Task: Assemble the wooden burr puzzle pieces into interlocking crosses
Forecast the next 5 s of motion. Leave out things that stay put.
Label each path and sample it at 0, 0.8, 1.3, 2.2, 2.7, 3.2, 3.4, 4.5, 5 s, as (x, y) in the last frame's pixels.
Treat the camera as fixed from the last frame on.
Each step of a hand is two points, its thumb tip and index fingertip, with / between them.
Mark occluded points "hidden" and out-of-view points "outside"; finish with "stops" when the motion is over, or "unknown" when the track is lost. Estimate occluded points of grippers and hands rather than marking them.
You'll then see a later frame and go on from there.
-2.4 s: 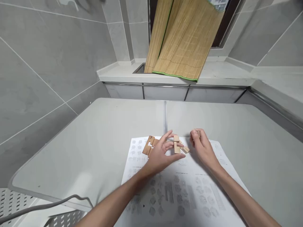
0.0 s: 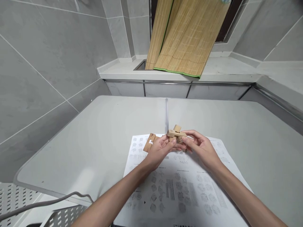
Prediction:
light notched wooden bar: (177, 131) (179, 130) (179, 134) (174, 141) (177, 149) (177, 149) (177, 149) hidden hidden
light notched wooden bar: (184, 146) (184, 146) (184, 146) (184, 146) (184, 146) (185, 155) (184, 154) (177, 144) (178, 144)
light notched wooden bar: (177, 134) (176, 134) (176, 134) (187, 125) (182, 127) (180, 129) (184, 127) (178, 134) (177, 135)
left hand: (178, 139)/(182, 136) (179, 141)/(182, 139) (178, 140)/(182, 139) (172, 145)/(171, 145) (183, 156)/(175, 144) (191, 165)/(182, 144) (189, 163)/(183, 148) (183, 149)/(173, 134) (182, 148)/(174, 133)
right hand: (182, 137)/(180, 136) (180, 139)/(180, 139) (178, 141)/(178, 142) (189, 131)/(186, 134) (184, 133)/(182, 134) (184, 133)/(183, 137) (188, 131)/(187, 134) (184, 137)/(178, 135) (184, 138)/(177, 134)

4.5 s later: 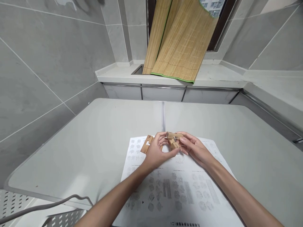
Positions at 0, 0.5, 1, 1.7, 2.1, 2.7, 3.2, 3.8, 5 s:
light notched wooden bar: hidden hidden hidden hidden hidden (172, 148) (175, 139) (175, 139) (177, 142)
light notched wooden bar: (173, 144) (175, 144) (173, 141) (175, 140) (176, 143) (166, 135) (168, 137) (173, 142) (180, 143)
light notched wooden bar: (174, 136) (174, 136) (172, 137) (173, 138) (173, 138) (165, 132) (168, 133) (171, 137) (180, 141)
left hand: (179, 150)/(170, 136) (179, 148)/(171, 135) (179, 147)/(170, 133) (180, 151)/(171, 130) (181, 153)/(172, 132) (171, 139)/(161, 129) (174, 144)/(166, 129) (177, 149)/(175, 133) (183, 155)/(176, 131)
right hand: (180, 138)/(174, 136) (180, 139)/(174, 136) (178, 140)/(174, 136) (180, 138)/(176, 137) (181, 137)/(177, 137) (170, 151)/(177, 150) (178, 141)/(174, 139) (179, 143)/(175, 140) (183, 137)/(185, 149)

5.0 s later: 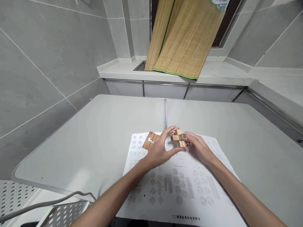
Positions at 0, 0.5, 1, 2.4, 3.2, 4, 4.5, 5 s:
light notched wooden bar: (178, 137) (206, 136) (210, 139) stops
light notched wooden bar: (181, 139) (208, 138) (213, 141) stops
light notched wooden bar: (182, 137) (206, 134) (210, 136) stops
flat brown notched wooden plate: (148, 141) (148, 141) (147, 146) (166, 132) (162, 134) (169, 142) (169, 140) (152, 122)
flat brown notched wooden plate: (154, 139) (154, 139) (154, 139) (154, 139) (154, 139) hidden hidden (154, 146)
flat brown slotted wooden plate: (162, 142) (162, 142) (162, 142) (177, 127) (173, 134) (167, 143) (167, 143) (152, 123)
left hand: (184, 150)/(178, 127) (161, 157)/(157, 132) (157, 161)/(156, 135) (164, 132)/(164, 138) (159, 133)/(159, 139) (164, 136)/(162, 148) (164, 135)/(164, 149) (151, 123)/(151, 132)
right hand: (185, 133)/(186, 145) (213, 135)/(220, 148) (209, 145)/(210, 139) (178, 135)/(178, 123) (171, 145)/(172, 124) (166, 156)/(165, 132) (165, 156)/(165, 132) (161, 153)/(155, 139)

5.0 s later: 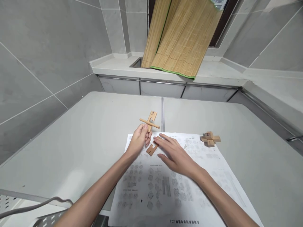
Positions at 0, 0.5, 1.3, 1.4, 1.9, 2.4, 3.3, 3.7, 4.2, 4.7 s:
flat brown notched wooden plate: (151, 122) (153, 121) (158, 127) (159, 127) (161, 128) (163, 128) (161, 131) (166, 134) (169, 138) (172, 139)
flat brown notched wooden plate: (152, 148) (159, 148) (174, 133) (174, 134) (177, 135) (176, 137) (174, 139) (172, 138) (173, 145) (173, 148)
flat brown slotted wooden plate: (150, 124) (153, 125) (159, 132) (159, 132) (161, 133) (161, 133) (161, 137) (165, 139) (167, 143) (169, 145)
left hand: (149, 124)/(148, 133) (157, 128)/(157, 129) (164, 136)/(160, 135) (164, 137)/(161, 135) (167, 138)/(164, 137) (166, 137)/(166, 140) (169, 143)/(168, 147) (170, 143)/(172, 149) (170, 147)/(174, 155) (170, 150)/(175, 159)
right hand: (160, 155)/(153, 141) (163, 150)/(161, 151) (177, 138)/(170, 125) (177, 139)/(171, 125) (180, 139)/(173, 123) (178, 143)/(172, 124) (175, 144)/(173, 124) (166, 150)/(170, 127) (167, 154)/(167, 132) (169, 155)/(163, 137)

